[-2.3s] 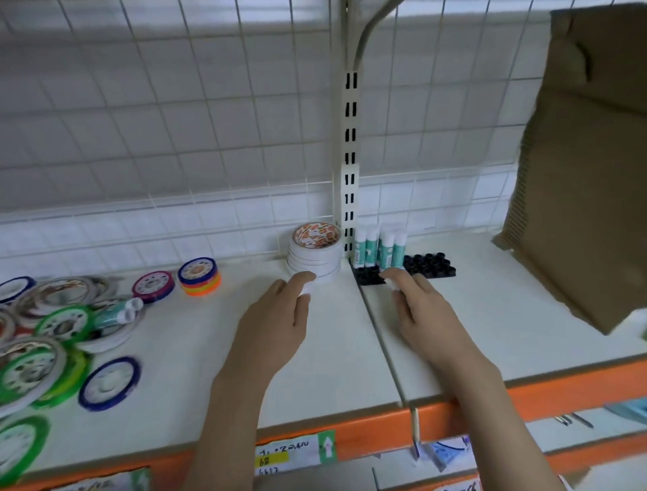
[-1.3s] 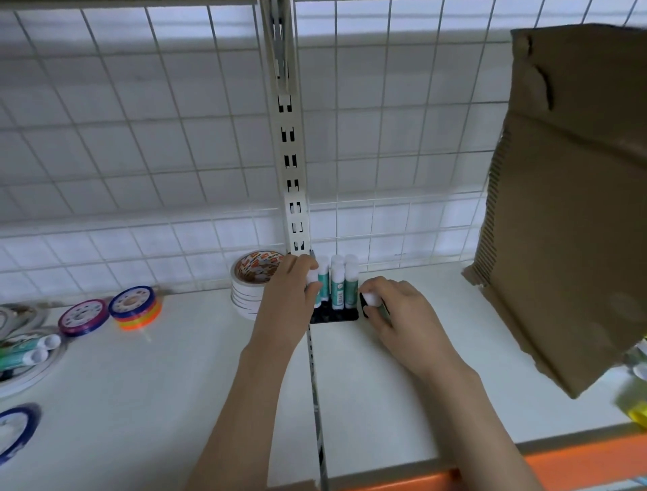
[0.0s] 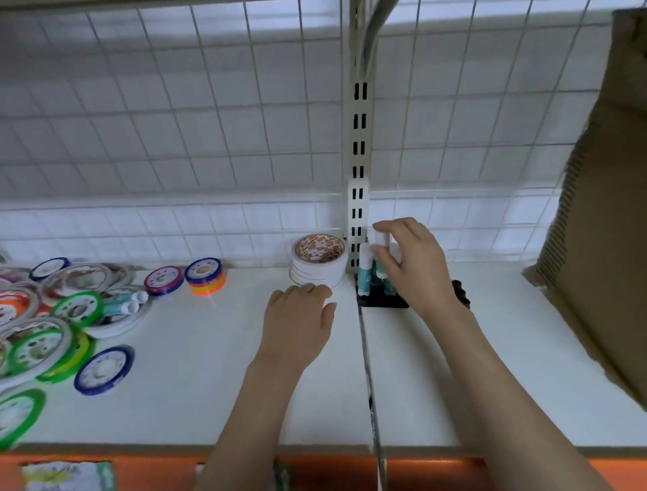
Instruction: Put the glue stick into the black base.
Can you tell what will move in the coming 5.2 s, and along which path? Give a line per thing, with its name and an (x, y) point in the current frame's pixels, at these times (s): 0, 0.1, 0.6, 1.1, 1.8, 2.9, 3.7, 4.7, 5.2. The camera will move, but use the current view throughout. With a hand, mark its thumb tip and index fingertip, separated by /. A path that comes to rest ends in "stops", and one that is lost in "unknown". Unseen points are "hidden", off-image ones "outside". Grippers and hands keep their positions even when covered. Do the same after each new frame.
teal and white glue stick: (382, 246) (378, 247) (381, 266) (380, 265) (377, 274) stops
teal and white glue stick: (119, 308) (119, 308) (119, 308) (119, 308) (119, 308) hidden (48, 319) (213, 333) (312, 311)
teal and white glue stick: (128, 298) (128, 298) (128, 298) (128, 298) (128, 298) (128, 298) (117, 306) (295, 331) (430, 316)
left hand: (333, 295)/(330, 283) (317, 305)/(314, 288) (306, 313)/(298, 295) (306, 315)/(298, 296) (225, 340)/(225, 319) (115, 284)/(123, 278) (28, 308)/(46, 283) (214, 347)/(205, 327) (309, 320)/(307, 308)
right hand: (379, 244)/(376, 229) (375, 245)/(374, 231) (379, 261)/(378, 252) (383, 265)/(375, 256) (277, 318)/(278, 298) (179, 331)/(189, 309) (137, 309)/(130, 292) (310, 357)/(312, 332) (425, 333)/(434, 275)

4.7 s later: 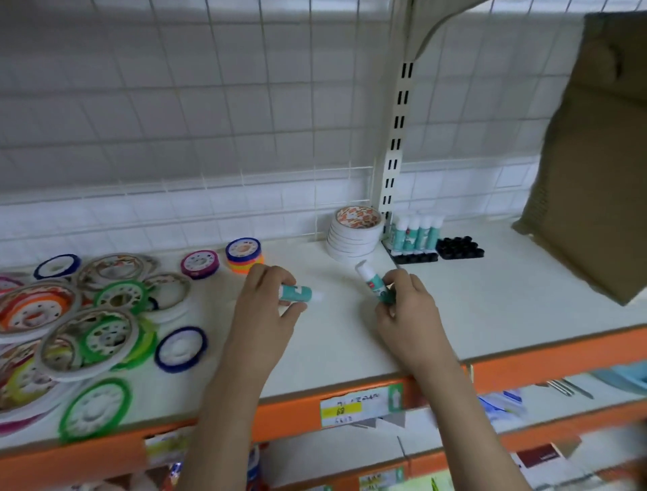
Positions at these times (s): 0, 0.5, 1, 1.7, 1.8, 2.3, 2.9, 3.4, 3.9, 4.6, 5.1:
teal and white glue stick: (299, 294) (381, 263) (404, 249) (393, 257) (393, 258) (401, 259) (406, 253) (455, 197) (446, 218) (446, 222) (446, 214)
teal and white glue stick: (374, 281) (476, 255) (482, 218) (443, 225) stops
left hand: (301, 307)/(293, 288) (392, 267)/(376, 263) (417, 255)/(400, 233) (405, 261)/(397, 242) (404, 261)/(398, 242) (412, 262)/(411, 241) (420, 255)/(416, 236) (468, 189)/(458, 174) (457, 210)/(448, 198) (453, 219)/(444, 210) (453, 216)/(442, 203)
right hand: (386, 304)/(383, 283) (472, 272)/(476, 224) (480, 221)/(471, 187) (446, 223)/(434, 196) (447, 223)/(434, 197) (445, 224)/(430, 202) (440, 226)/(441, 196) (481, 239)/(479, 239) stops

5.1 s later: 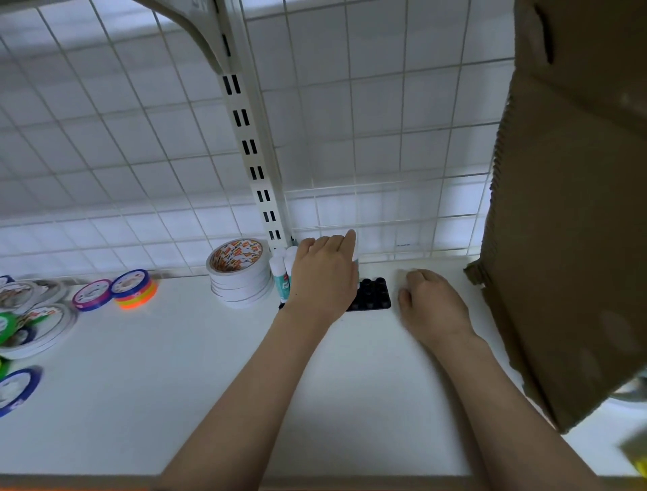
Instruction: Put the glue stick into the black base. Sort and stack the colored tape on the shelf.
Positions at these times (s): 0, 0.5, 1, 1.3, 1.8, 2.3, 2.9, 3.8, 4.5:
teal and white glue stick: (355, 253) (353, 270) stops
pink tape roll: (92, 294) (92, 294) (92, 294) (92, 294) (92, 294) (86, 296) (64, 297) (94, 301) (125, 276)
white tape roll with printed core: (38, 327) (38, 327) (38, 327) (38, 327) (38, 327) (38, 327) (33, 329) (6, 292) outside
left hand: (346, 260)/(344, 241) (269, 334)/(273, 325) (83, 361)/(96, 349) (13, 347)/(30, 333) outside outside outside outside outside
right hand: (408, 283)/(412, 281) (341, 294)/(351, 286) (150, 373)/(178, 360) (89, 349)/(116, 328) (51, 313)/(61, 291) (75, 305)/(85, 289) (47, 311)/(63, 293) (85, 319)/(98, 303) (127, 282)/(135, 273)

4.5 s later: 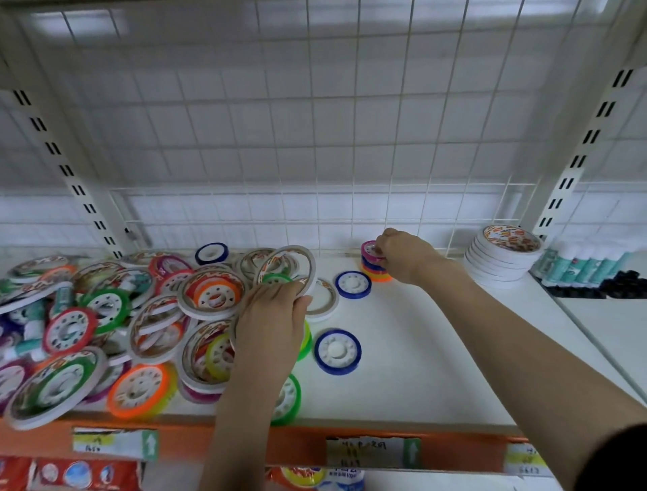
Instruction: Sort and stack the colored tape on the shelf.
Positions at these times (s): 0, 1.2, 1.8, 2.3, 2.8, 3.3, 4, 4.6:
white tape roll with printed core: (285, 272) (457, 255) (517, 232) stops
blue tape roll: (338, 351) (338, 351) (338, 351) (338, 351) (338, 351) (338, 351) (340, 343) (375, 263)
white tape roll with printed core: (264, 326) (264, 326) (264, 326) (264, 326) (264, 326) (267, 320) (267, 321) (271, 286)
left hand: (304, 298)/(299, 298) (473, 282)/(465, 283) (536, 240)/(534, 231) (534, 251)/(523, 240) (465, 319)/(455, 292) (309, 333)/(301, 323) (290, 343)/(285, 330) (286, 324)/(283, 315)
right hand: (387, 256)/(383, 249) (558, 314)/(563, 313) (569, 317)/(562, 325) (569, 319)/(564, 329) (520, 309)/(524, 294) (352, 341)/(350, 327) (334, 357)/(335, 336) (373, 278)/(376, 268)

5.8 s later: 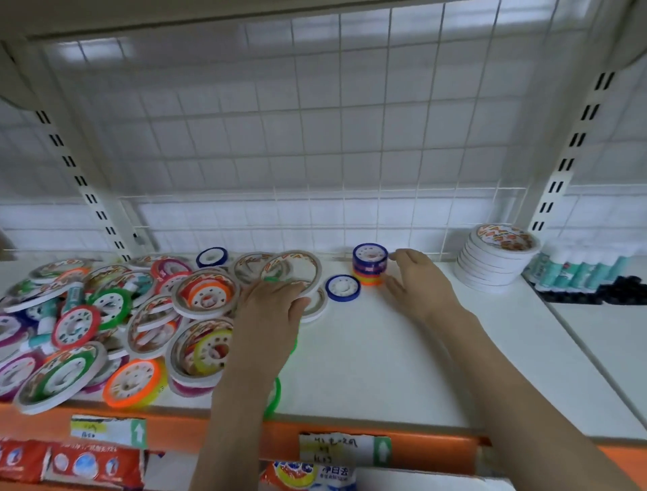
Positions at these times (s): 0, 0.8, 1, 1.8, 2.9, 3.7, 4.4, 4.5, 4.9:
white tape roll with printed core: (291, 274) (423, 274) stops
blue tape roll: (343, 288) (343, 288) (343, 288) (343, 288) (342, 287) (367, 249) (375, 254) stops
green tape roll: (268, 291) (268, 291) (268, 291) (268, 291) (271, 292) (257, 287) (357, 249) (371, 240) (376, 246)
left hand: (302, 305)/(300, 298) (437, 286)/(428, 289) (445, 290)/(434, 281) (328, 296)/(321, 302) (293, 290)/(280, 294) (268, 311)/(267, 290) (365, 257)/(370, 243) (376, 246)/(380, 240) (380, 248)/(382, 247)
right hand: (386, 271)/(389, 251) (514, 315)/(518, 317) (515, 317)/(520, 321) (368, 302)/(365, 286) (354, 301)/(335, 283) (382, 260)/(364, 249) (449, 300)/(449, 294) (459, 315)/(465, 312) (457, 304)/(461, 308)

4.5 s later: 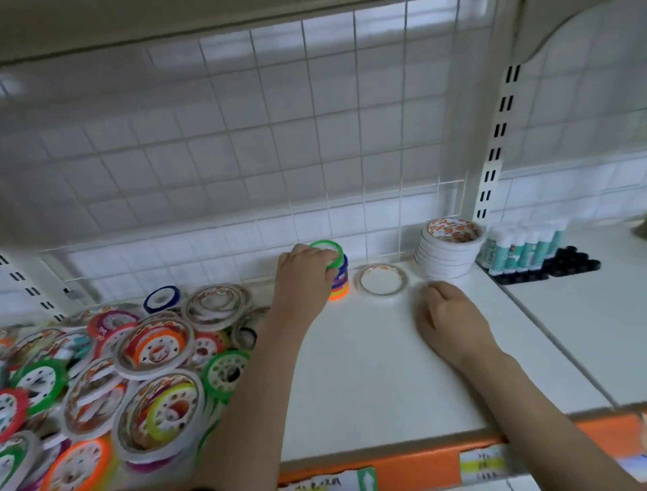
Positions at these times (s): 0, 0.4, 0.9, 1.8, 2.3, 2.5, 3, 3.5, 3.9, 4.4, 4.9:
white tape roll with printed core: (254, 328) (254, 328) (254, 328) (254, 328) (260, 328) (260, 327) (307, 316) (387, 269) (378, 272) (380, 276) (382, 280)
white tape roll with printed core: (215, 304) (215, 304) (215, 304) (217, 299) (218, 303) (210, 299) (239, 290) (293, 298) (281, 310) (295, 312) (378, 269)
left hand: (331, 260)/(335, 252) (337, 261)/(339, 258) (341, 296)/(331, 267) (238, 311)/(232, 296) (214, 317)/(221, 326) (207, 301)/(216, 299) (243, 314)/(247, 309) (308, 320)/(306, 318) (302, 335)/(298, 330) (316, 334)/(312, 330) (394, 278)/(391, 273)
right hand: (424, 313)/(429, 309) (420, 304)/(425, 306) (423, 315)/(429, 324) (357, 320)/(360, 310) (273, 346)/(273, 320) (266, 345)/(264, 319) (314, 334)/(302, 323) (396, 283)/(379, 273) (387, 287)/(381, 285) (393, 294)/(382, 282) (444, 325)/(444, 314)

